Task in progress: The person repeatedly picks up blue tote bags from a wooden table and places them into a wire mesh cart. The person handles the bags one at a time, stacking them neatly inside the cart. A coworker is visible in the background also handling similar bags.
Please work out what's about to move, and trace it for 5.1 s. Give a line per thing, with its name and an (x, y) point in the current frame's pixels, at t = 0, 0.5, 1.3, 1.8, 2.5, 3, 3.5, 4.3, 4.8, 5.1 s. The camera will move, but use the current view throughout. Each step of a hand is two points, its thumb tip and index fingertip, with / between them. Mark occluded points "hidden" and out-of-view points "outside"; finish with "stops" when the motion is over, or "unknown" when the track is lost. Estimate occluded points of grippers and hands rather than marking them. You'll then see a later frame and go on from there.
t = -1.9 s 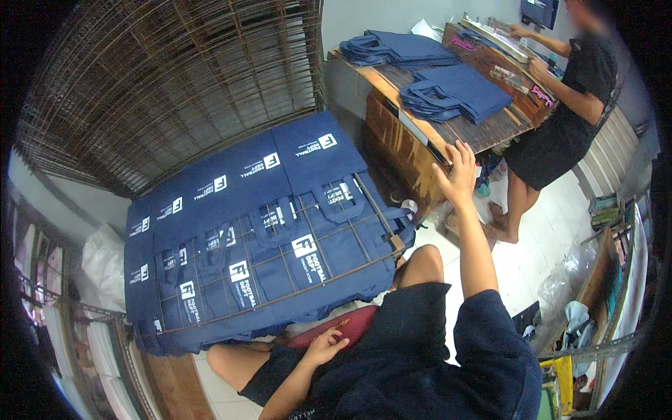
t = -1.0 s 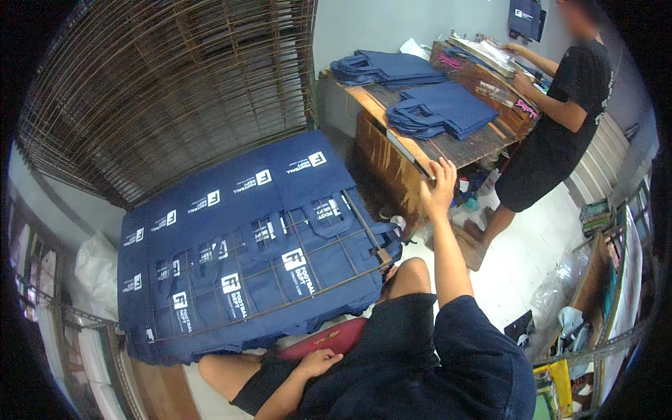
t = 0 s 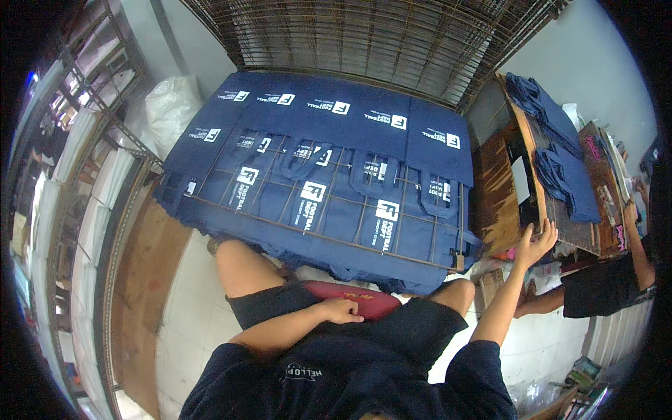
navy tote bag with white logo: hidden hidden hidden hidden hidden (624, 180) (624, 180) (558, 164) (210, 174) (186, 108)
left hand: (362, 321)/(352, 316) (362, 322)/(351, 317) (362, 321)/(351, 316) (362, 321)/(351, 315) (359, 322)/(349, 316) (353, 320)/(343, 315) (349, 315)/(338, 313) (372, 319)/(361, 314) (378, 319)/(366, 314) (381, 322)/(373, 313)
right hand: (533, 225)/(547, 218) (533, 225)/(548, 219) (533, 225)/(548, 218) (533, 224)/(548, 218) (530, 225)/(546, 220) (553, 220)/(560, 220) (607, 221)/(587, 208) (595, 142)/(594, 108) (273, 129)/(228, 121) (260, 113)/(261, 70)

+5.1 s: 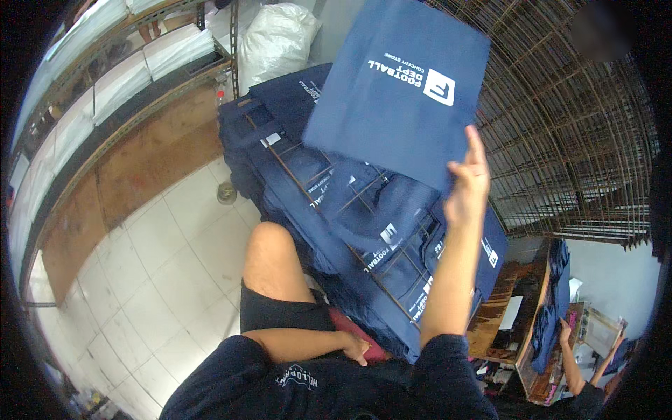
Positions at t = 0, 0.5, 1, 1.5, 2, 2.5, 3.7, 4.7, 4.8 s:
navy tote bag with white logo: (399, 92) (345, 155) (342, 148) (340, 149) (340, 147) (344, 146) stops
left hand: (365, 367)/(357, 354) (364, 368)/(355, 357) (360, 368)/(356, 357) (362, 367)/(358, 358) (360, 368)/(356, 358) (354, 367)/(355, 361) (357, 365)/(349, 354) (348, 347)/(337, 340) (345, 344)/(334, 338)
right hand: (450, 167)/(469, 126) (359, 192)/(378, 179) (351, 185)/(372, 173) (349, 187)/(370, 175) (347, 187)/(369, 176) (347, 183)/(369, 175) (394, 299)/(399, 289) (387, 343)/(388, 356) (386, 347)/(388, 357)

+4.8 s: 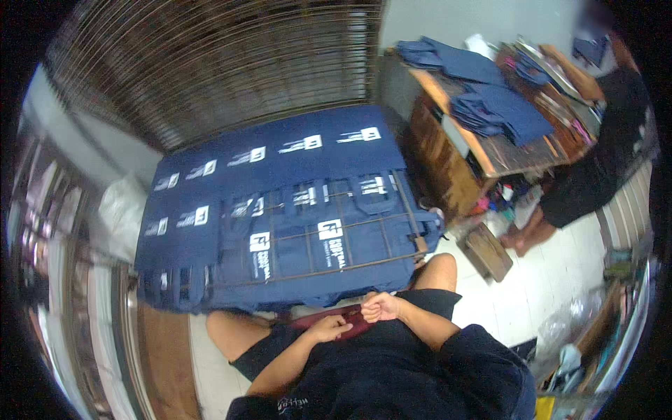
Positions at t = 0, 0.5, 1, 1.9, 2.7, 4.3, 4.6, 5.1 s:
navy tote bag with white logo: hidden hidden (558, 75) (485, 80) (429, 104) (242, 227) (243, 220) (246, 220)
left hand: (351, 326)/(344, 329) (349, 325)/(342, 328) (350, 326)/(341, 329) (345, 323)/(335, 331) (360, 251)/(342, 222) (227, 247)/(215, 237) (224, 252)/(207, 242) (343, 329)/(338, 314)
right hand: (365, 303)/(381, 305) (370, 317)/(385, 312) (395, 248)/(403, 238) (525, 101)/(506, 92) (451, 60)/(438, 61) (289, 240)/(298, 217) (285, 238)/(296, 216) (281, 241)/(295, 220)

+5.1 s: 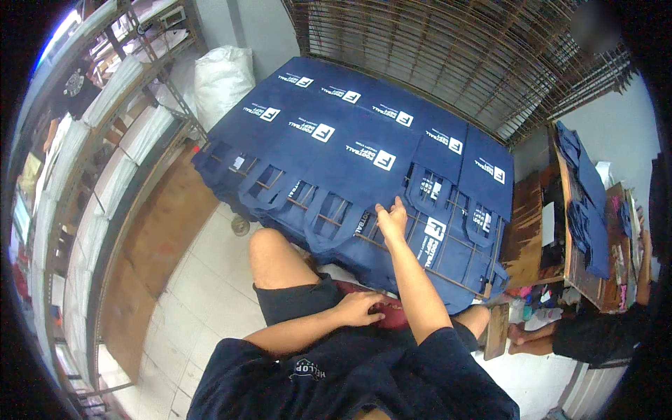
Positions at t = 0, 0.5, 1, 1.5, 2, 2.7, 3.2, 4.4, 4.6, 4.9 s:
navy tote bag with white logo: hidden hidden (634, 234) (634, 234) (634, 234) (606, 243) (599, 234) (450, 179) (424, 199) (421, 197)
left hand: (384, 316)/(386, 301) (375, 325)/(380, 304) (370, 321)/(370, 304) (364, 317)/(363, 303) (360, 315)/(359, 300) (365, 315)/(360, 304) (405, 318)/(404, 308) (404, 203)/(399, 182) (391, 206)/(382, 187) (383, 205)/(376, 187)
right hand: (378, 206)/(399, 197) (463, 258)/(476, 244) (594, 262)/(594, 262) (614, 264)/(602, 256) (608, 272)/(596, 259) (585, 233)/(587, 233) (616, 248)/(621, 241) (469, 236)/(473, 223) (449, 241)/(450, 229) (444, 240)/(448, 228)

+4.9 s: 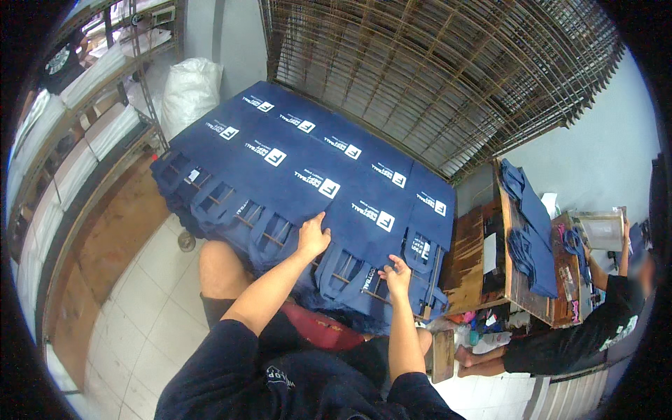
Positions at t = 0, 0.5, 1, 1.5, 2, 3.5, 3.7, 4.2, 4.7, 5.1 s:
navy tote bag with white logo: hidden hidden hidden hidden hidden hidden (583, 254) (583, 254) (554, 267) (555, 268)
left hand: (327, 230)/(322, 212) (326, 231)/(320, 213) (337, 345)/(342, 329) (325, 351)/(322, 338) (319, 348)/(316, 336) (320, 347)/(316, 334) (322, 347)/(319, 333) (316, 344)/(313, 333) (312, 341)/(306, 332) (308, 340)/(301, 332)
right hand: (386, 267)/(390, 255) (385, 266)/(392, 257) (419, 289)/(427, 285) (427, 290)/(444, 287) (424, 290)/(442, 287) (421, 289)/(440, 286) (422, 290)/(441, 287) (541, 278)/(545, 277) (554, 269)/(538, 276) (534, 268)/(537, 270)

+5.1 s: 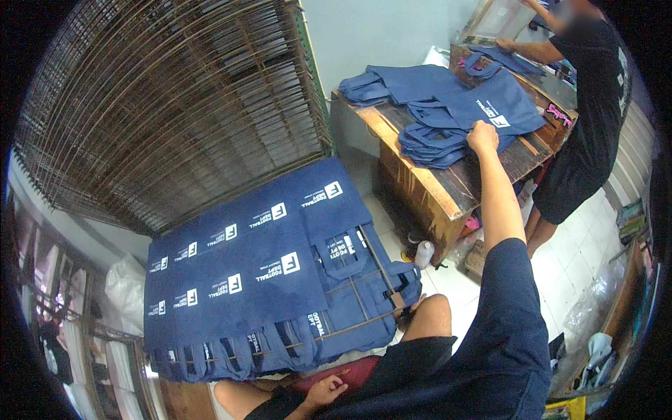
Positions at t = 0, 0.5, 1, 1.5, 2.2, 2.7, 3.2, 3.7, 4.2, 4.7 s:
navy tote bag with white logo: (491, 107) (458, 140) (342, 245) (333, 233) (341, 254) (341, 259) (340, 257) (346, 261) stops
left hand: (347, 388)/(339, 385) (364, 291)/(401, 290) (281, 271)/(274, 229) (324, 288)/(313, 274) (328, 292)/(319, 285) (325, 295)/(317, 287) (325, 295)/(316, 288) (295, 336)/(282, 325) (280, 416)/(273, 410) (280, 412)/(273, 409)
right hand: (472, 132)/(477, 129) (523, 147)/(517, 130) (448, 217)/(432, 201) (410, 262)/(402, 257) (404, 266)/(397, 261) (403, 269)/(396, 264) (403, 273)/(395, 266) (424, 280)/(414, 263) (487, 188)/(488, 169) (517, 107)/(509, 118)

